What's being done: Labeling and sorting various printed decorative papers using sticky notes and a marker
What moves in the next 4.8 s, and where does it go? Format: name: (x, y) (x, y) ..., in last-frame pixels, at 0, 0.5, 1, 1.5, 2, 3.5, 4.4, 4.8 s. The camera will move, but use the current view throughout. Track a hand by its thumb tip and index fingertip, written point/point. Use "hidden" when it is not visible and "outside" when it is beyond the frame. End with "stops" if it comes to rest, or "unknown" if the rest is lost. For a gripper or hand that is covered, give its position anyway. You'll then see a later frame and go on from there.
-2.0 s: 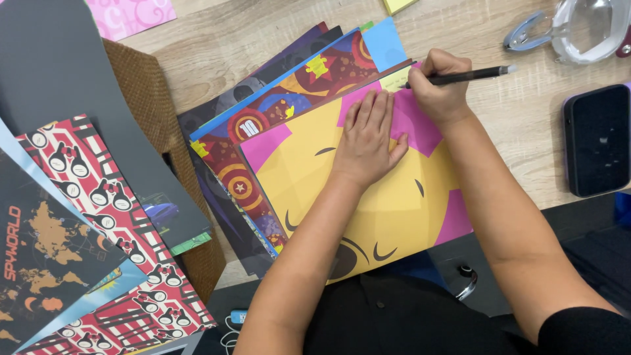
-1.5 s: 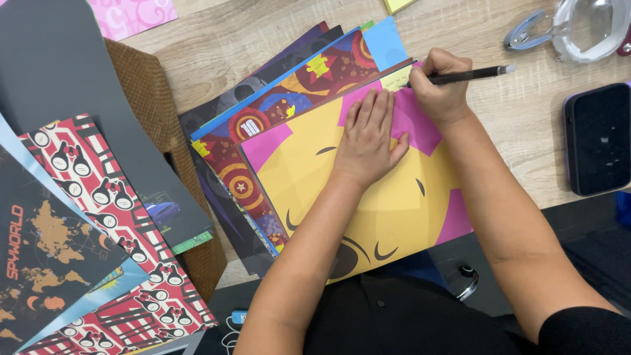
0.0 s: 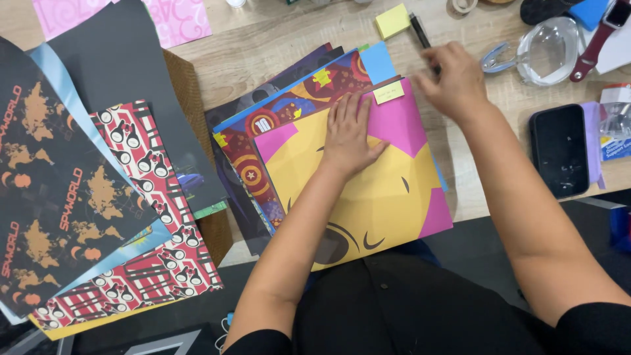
yellow sticky note with writing: (388, 93) (388, 93) (390, 94) (392, 102) (395, 100) hidden hidden (460, 113)
paper stack with yellow and pink Winnie the Pooh cover: (353, 177) (353, 177) (353, 186) (353, 190) (353, 188) (409, 144) (370, 143) (354, 165)
left hand: (389, 142)/(367, 98) (386, 147)/(369, 97) (373, 128)/(375, 108) (370, 130)/(378, 122) (368, 132)/(378, 128) (272, 222)/(273, 205) (296, 197)/(282, 185) (315, 138)/(277, 104)
right hand: (412, 77)/(422, 59) (410, 111)/(403, 85) (401, 95)/(403, 92) (402, 100)/(403, 100) (401, 90)/(404, 95) (534, 143)/(541, 118) (429, 155)/(436, 137) (405, 165)/(406, 154)

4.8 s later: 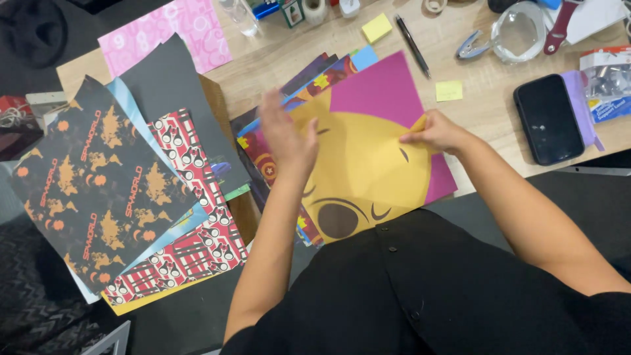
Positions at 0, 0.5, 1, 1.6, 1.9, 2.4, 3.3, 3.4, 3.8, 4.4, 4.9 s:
yellow sticky note with writing: (449, 91) (449, 91) (446, 92) (370, 79) (369, 79) (371, 80) (371, 80) (372, 80) (373, 82) (371, 85) (375, 87)
paper stack with yellow and pink Winnie the Pooh cover: (363, 153) (365, 169) (359, 168) stops
left hand: (319, 119)/(284, 90) (359, 110)/(356, 95) (352, 108)/(355, 90) (347, 107)/(361, 81) (346, 108)/(362, 81) (345, 109)/(361, 83) (363, 88)/(360, 92) (364, 85)/(362, 92) (364, 86)/(361, 95) (367, 80)/(361, 95) (366, 84)/(364, 81)
right hand: (406, 144)/(406, 133) (428, 121)/(433, 118) (456, 83)/(458, 85) (374, 68)/(378, 68) (375, 68)/(376, 68) (377, 74)/(377, 70) (374, 77)/(376, 71) (374, 77)/(376, 69) (375, 76)/(379, 62) (366, 75)/(363, 76) (373, 81)/(379, 80)

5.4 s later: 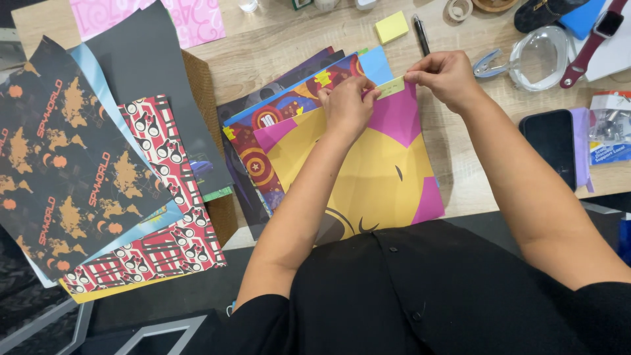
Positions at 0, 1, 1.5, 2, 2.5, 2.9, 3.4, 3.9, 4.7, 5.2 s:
black pen: (424, 41) (424, 41) (424, 41) (424, 41) (428, 66) (445, 27) (407, 31) (436, 43) (442, 75) (442, 75)
yellow sticky note with writing: (390, 88) (516, 64) hidden hidden hidden hidden hidden hidden hidden hidden
paper stack with yellow and pink Winnie the Pooh cover: (348, 174) (442, 149) (487, 142) (549, 132) stops
yellow sticky note pad: (391, 27) (391, 27) (391, 27) (391, 27) (391, 27) (391, 27) (393, 32) (405, 42) stops
dark red target-pattern paper: (268, 119) (268, 119) (268, 119) (268, 119) (268, 119) (268, 119) (268, 119) (330, 154) (336, 219) (342, 209)
yellow Buzz Lightyear paper: hidden hidden hidden hidden hidden hidden hidden hidden (338, 140) (326, 146)
left hand: (377, 90)/(373, 97) (369, 96)/(366, 88) (304, 159)/(270, 133) (308, 171)/(271, 149) (300, 165)/(271, 148) (300, 165)/(272, 147) (301, 164)/(272, 147) (335, 125)/(303, 83) (322, 217)/(310, 215) (316, 203)/(313, 193)
right hand: (404, 76)/(408, 73) (508, 140)/(514, 138) unknown

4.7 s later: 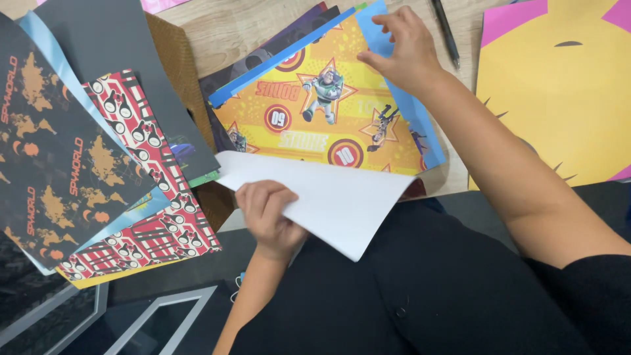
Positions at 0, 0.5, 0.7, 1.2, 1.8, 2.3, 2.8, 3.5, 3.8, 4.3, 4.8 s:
dark red target-pattern paper: (320, 202) (325, 195) (321, 183) (330, 225) (324, 201) (323, 241) (316, 211) (314, 249) (315, 209) (321, 234) (313, 202)
yellow Buzz Lightyear paper: (320, 113) (309, 121) (306, 108) (333, 207) (329, 190) hidden hidden hidden hidden hidden hidden
light blue paper with cartoon corner: (404, 104) (404, 104) (404, 104) (337, 111) (321, 150) (329, 211) (329, 187) hidden hidden hidden hidden
orange paper with cartoon corner: hidden hidden hidden (255, 134) (255, 134) (327, 113) (318, 122) (326, 217) (332, 185) hidden hidden
deep blue paper with cartoon corner: hidden hidden hidden (246, 79) (246, 79) (246, 79) (246, 79) (308, 116) (290, 129) (312, 194) (314, 187)
cartoon collage paper: hidden hidden hidden hidden hidden hidden hidden hidden (305, 67) (311, 107) (310, 141)
left hand: (304, 202)/(292, 199) (300, 184)/(296, 174) (312, 130)/(310, 116) (291, 215)/(283, 212) (312, 184)/(314, 181) (283, 244)/(308, 226) (295, 199)/(307, 189) (286, 234)/(293, 233) (303, 194)/(318, 182) (289, 222)/(298, 221) (310, 187)/(319, 184)
right hand: (360, 56)/(374, 20) (352, 67)/(368, 40) (353, 74)/(357, 73) (373, 56)/(402, 13) (404, 157)/(394, 150) (359, 91)/(383, 54) (382, 110)/(386, 107) (352, 41)/(358, 21) (359, 94)/(364, 93) (359, 36)/(366, 14) (356, 161)/(356, 159)

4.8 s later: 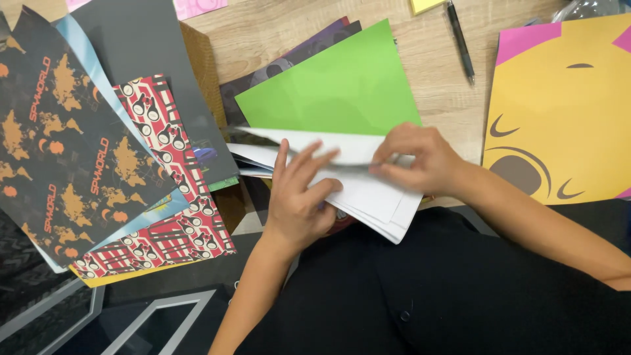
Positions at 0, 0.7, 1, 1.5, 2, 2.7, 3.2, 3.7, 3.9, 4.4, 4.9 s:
yellow sticky note pad: (427, 5) (427, 5) (427, 5) (427, 5) (427, 5) (427, 5) (427, 5) (427, 5) (427, 5) outside (406, 8)
dark red target-pattern paper: (335, 207) (344, 246) (347, 233) (348, 207) (416, 111) (433, 127) (415, 98) (362, 155) (359, 154) (359, 149) (359, 148)
cartoon collage paper: (330, 148) (333, 188) (341, 188) hidden hidden hidden hidden hidden hidden hidden hidden
green paper with cartoon corner: (330, 99) (336, 113) (326, 147) (353, 171) hidden hidden hidden hidden hidden hidden hidden
left hand: (328, 192)/(338, 190) (316, 234)/(331, 231) (327, 221)/(341, 227) (337, 197)/(356, 199) (316, 110)/(206, 84) (309, 134)/(292, 111) (307, 123)/(298, 110) (338, 108)/(313, 61) (353, 96)/(353, 69) (345, 92)/(360, 62) (373, 69)/(390, 29)
right hand: (374, 169)/(374, 167) (382, 37)/(390, 33) (388, 161)/(388, 160) (474, 246)/(394, 182) (506, 93)/(519, 64) (515, 104)/(497, 87) (470, 103)/(478, 79) (405, 149)/(402, 128) (395, 144)/(406, 138) (440, 8)/outside (413, 17)/(408, 14)

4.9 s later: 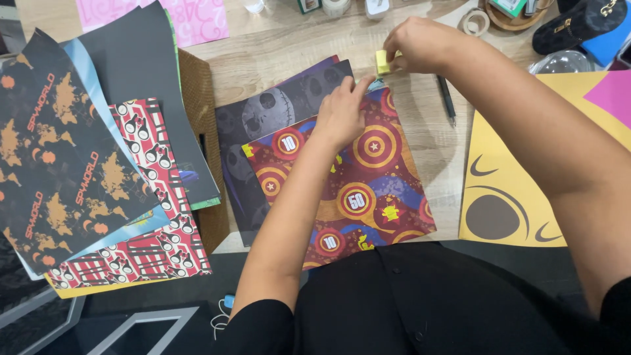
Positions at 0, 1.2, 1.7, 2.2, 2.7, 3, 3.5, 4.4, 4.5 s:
blank yellow sticky note: hidden (385, 97) (365, 100) (364, 102) (365, 101) (366, 102) (363, 103) (369, 102) (371, 102)
left hand: (356, 112)/(372, 77) (363, 113)/(347, 104) (352, 113)/(349, 106) (358, 114)/(352, 105) (366, 113)/(351, 102) (361, 114)/(350, 106) (359, 115)/(349, 103) (359, 101)/(352, 108) (360, 102)/(353, 110)
right hand: (396, 68)/(391, 64) (381, 90)/(377, 89) (372, 87)/(342, 80) (372, 88)/(344, 84) (373, 90)/(352, 83) (370, 95)/(351, 88) (373, 95)/(355, 88) (362, 102)/(370, 79) (362, 98)/(370, 82)

